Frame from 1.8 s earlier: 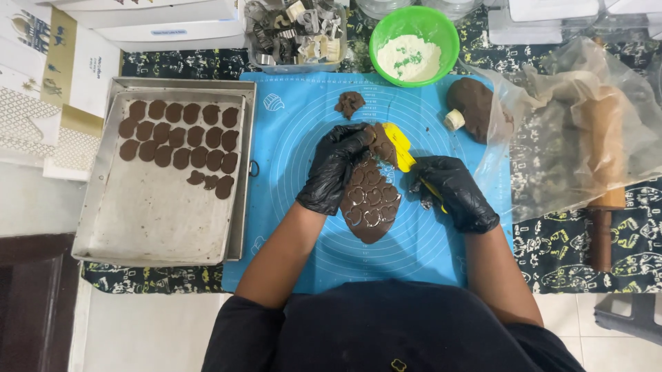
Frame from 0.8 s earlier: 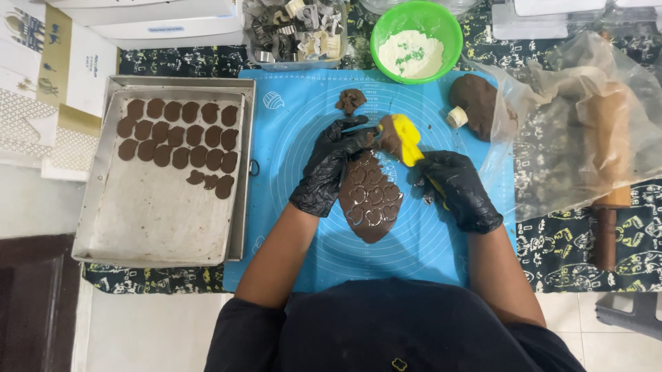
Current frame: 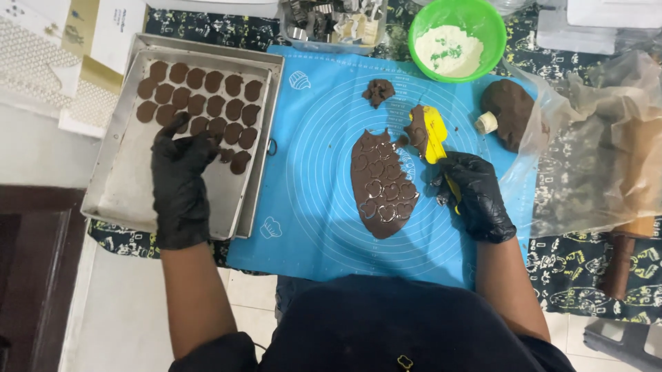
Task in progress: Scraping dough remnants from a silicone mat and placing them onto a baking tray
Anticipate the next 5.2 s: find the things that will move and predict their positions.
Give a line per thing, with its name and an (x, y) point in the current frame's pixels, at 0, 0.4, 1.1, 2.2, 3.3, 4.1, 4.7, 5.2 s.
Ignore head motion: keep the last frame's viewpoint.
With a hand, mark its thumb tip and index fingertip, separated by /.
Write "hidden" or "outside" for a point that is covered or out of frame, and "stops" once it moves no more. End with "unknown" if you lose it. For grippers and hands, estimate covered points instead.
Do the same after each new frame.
yellow spatula: (435, 147) (437, 145) (439, 145) (440, 146) (440, 144) (448, 136) (458, 130) (449, 132)
small chocolate dough cutout: (249, 134) (183, 136) (196, 145) hidden (197, 147) stops
left hand: (210, 139)/(188, 120) (188, 135)/(170, 122) (194, 134)/(179, 119) (202, 125)/(186, 114) (386, 87)/(382, 79) (429, 127)/(419, 112) (415, 108)/(418, 101) (424, 123)/(423, 96)
right hand: (444, 163)/(437, 160) (442, 162)/(437, 159) (447, 162)/(442, 160) (443, 160)/(439, 157) (447, 161)/(441, 158) (441, 159)/(449, 156) (453, 164)/(452, 155) (447, 168)/(450, 150)

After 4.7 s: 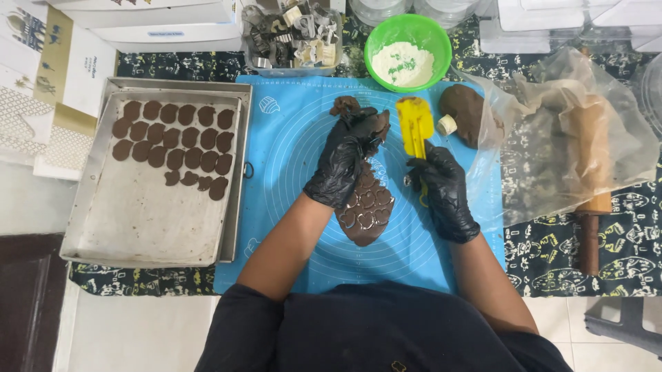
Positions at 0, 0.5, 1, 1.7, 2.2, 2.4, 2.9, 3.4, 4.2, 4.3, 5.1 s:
yellow spatula: (416, 134) (409, 137) (421, 132) (408, 135) (403, 135) (403, 134) (403, 134) (410, 149) (374, 144) (375, 146) (361, 148)
small chocolate dough cutout: (380, 123) (379, 120) (377, 123) (248, 152) (146, 175) (150, 175) stops
left hand: (376, 119)/(379, 112) (386, 132)/(382, 106) (357, 114)/(362, 106) (199, 147)/(149, 127) (148, 174)/(130, 157) (154, 174)/(136, 158) (147, 174)/(127, 153) (147, 150)/(129, 128) (359, 171)/(334, 148) (359, 175)/(334, 148) (340, 167)/(317, 131)
right hand: (416, 166)/(415, 157) (413, 170)/(412, 153) (417, 162)/(419, 148) (405, 162)/(409, 152) (405, 158)/(399, 146) (405, 158)/(398, 146) (405, 161)/(398, 155) (426, 170)/(426, 161) (385, 178)/(395, 161) (386, 173)/(395, 162) (377, 164)/(380, 154)

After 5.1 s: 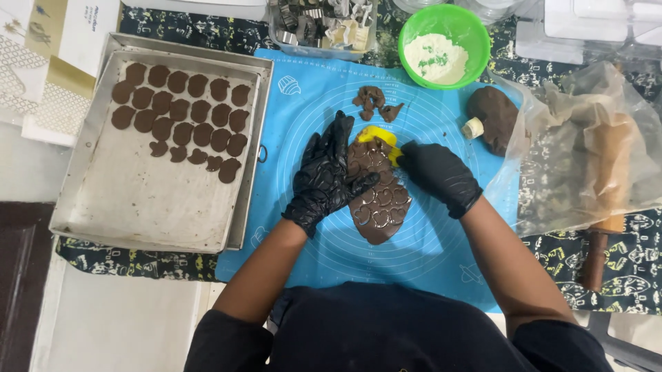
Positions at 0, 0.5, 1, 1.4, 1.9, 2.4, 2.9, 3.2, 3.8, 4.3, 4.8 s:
yellow spatula: (384, 142) (387, 145) (393, 141) (395, 136) (399, 134) (405, 130) (410, 124) (411, 121) (413, 122) (413, 121) (396, 128)
small chocolate dough cutout: hidden hidden hidden (369, 131) (370, 127) (373, 127) (282, 131) (253, 134) (193, 140) (143, 145) (143, 145)
left hand: (369, 162)/(348, 120) (364, 158)/(342, 110) (347, 130)/(328, 100) (360, 130)/(343, 112) (368, 131)/(353, 113) (373, 127)/(361, 102) (276, 98)/(270, 85) (142, 133)/(126, 124) (138, 145)/(126, 141) (119, 135)/(93, 139) (382, 137)/(367, 111)
right hand: (400, 160)/(402, 150) (407, 160)/(404, 146) (414, 154)/(407, 141) (411, 163)/(415, 143) (412, 158)/(410, 150) (416, 156)/(414, 148) (424, 141)/(427, 133) (423, 141)/(423, 131) (423, 137)/(422, 134) (423, 141)/(424, 134) (405, 150)/(408, 140)

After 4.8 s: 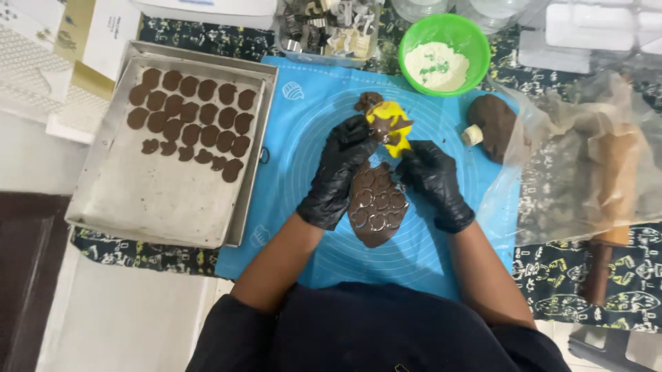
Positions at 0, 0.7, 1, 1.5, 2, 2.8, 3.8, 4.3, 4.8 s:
yellow spatula: (394, 134) (418, 116) (416, 119) (413, 117) (408, 119) (417, 124) (423, 209) (418, 207) (418, 214)
small chocolate dough cutout: (378, 129) (376, 114) (352, 121) (139, 133) (124, 136) (135, 147) stops
left hand: (377, 143)/(363, 118) (381, 120)/(368, 111) (342, 121)/(338, 106) (138, 141)/(129, 127) (120, 140)/(112, 135) (107, 142)/(79, 142) (398, 225)/(402, 168) (393, 202)/(393, 158) (384, 192)/(386, 154)
right hand: (402, 156)/(406, 146) (420, 142)/(435, 124) (432, 135)/(441, 115) (430, 138)/(427, 117) (429, 143)/(421, 121) (432, 141)/(435, 128) (415, 229)/(425, 230) (405, 243)/(418, 222) (428, 232)/(421, 225)

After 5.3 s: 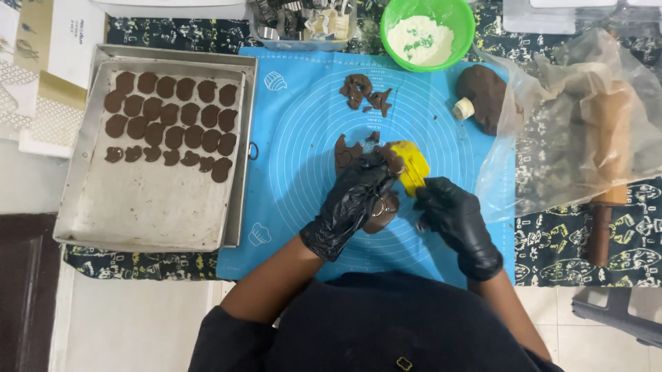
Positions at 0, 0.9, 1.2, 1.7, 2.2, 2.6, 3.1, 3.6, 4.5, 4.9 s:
yellow spatula: (413, 174) (428, 144) (430, 141) (423, 141) (422, 143) (420, 144) (423, 144) (464, 135) (405, 136) (403, 146)
small chocolate dough cutout: (391, 162) (368, 132) (225, 140) (144, 169) (207, 189) (213, 189) stops
left hand: (393, 196)/(392, 171) (363, 134)/(362, 116) (208, 140)/(209, 135) (147, 167)/(139, 154) (214, 188)/(199, 166) (220, 186)/(205, 166) (214, 190)/(198, 182) (165, 191)/(156, 160) (326, 162)/(321, 140) (345, 146)/(341, 115)
right hand: (417, 200)/(420, 187) (418, 179)/(431, 163) (423, 177)/(438, 155) (429, 171)/(436, 151) (413, 172)/(425, 159) (409, 176)/(422, 158) (411, 174)/(424, 159) (457, 158)/(463, 143) (424, 161)/(423, 141) (428, 166)/(426, 153)

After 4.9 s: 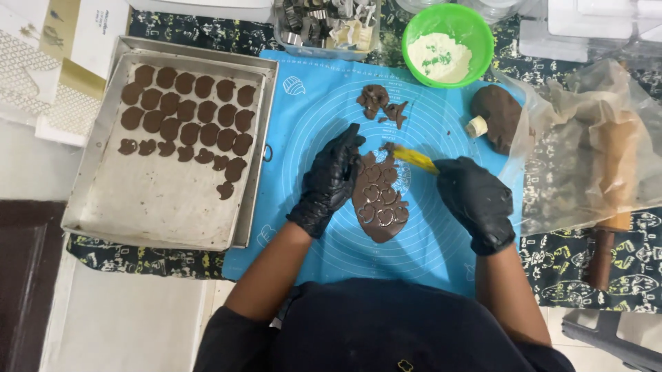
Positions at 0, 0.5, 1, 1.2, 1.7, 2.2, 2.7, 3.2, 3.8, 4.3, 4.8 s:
yellow spatula: (417, 159) (422, 138) (388, 142) (381, 135) (369, 139) (369, 146) (371, 147) (373, 152) (381, 137) (382, 132) (397, 117)
small chocolate dough cutout: hidden hidden hidden hidden hidden hidden hidden hidden (361, 141) (363, 139) (333, 140)
left hand: (360, 155)/(359, 124) (349, 150)/(346, 121) (351, 151)/(350, 119) (359, 151)/(354, 122) (354, 149)/(347, 119) (355, 147)/(345, 116) (352, 144)/(347, 117) (353, 144)/(348, 118) (319, 135)/(320, 114) (338, 141)/(352, 136) (314, 137)/(317, 114)
right hand: (440, 181)/(439, 168) (440, 161)/(440, 151) (408, 166)/(407, 152) (402, 155)/(403, 132) (390, 153)/(391, 141) (388, 158)/(389, 138) (392, 160)/(386, 138) (397, 160)/(396, 151) (402, 157)/(402, 138) (394, 154)/(398, 143) (407, 137)/(416, 130)

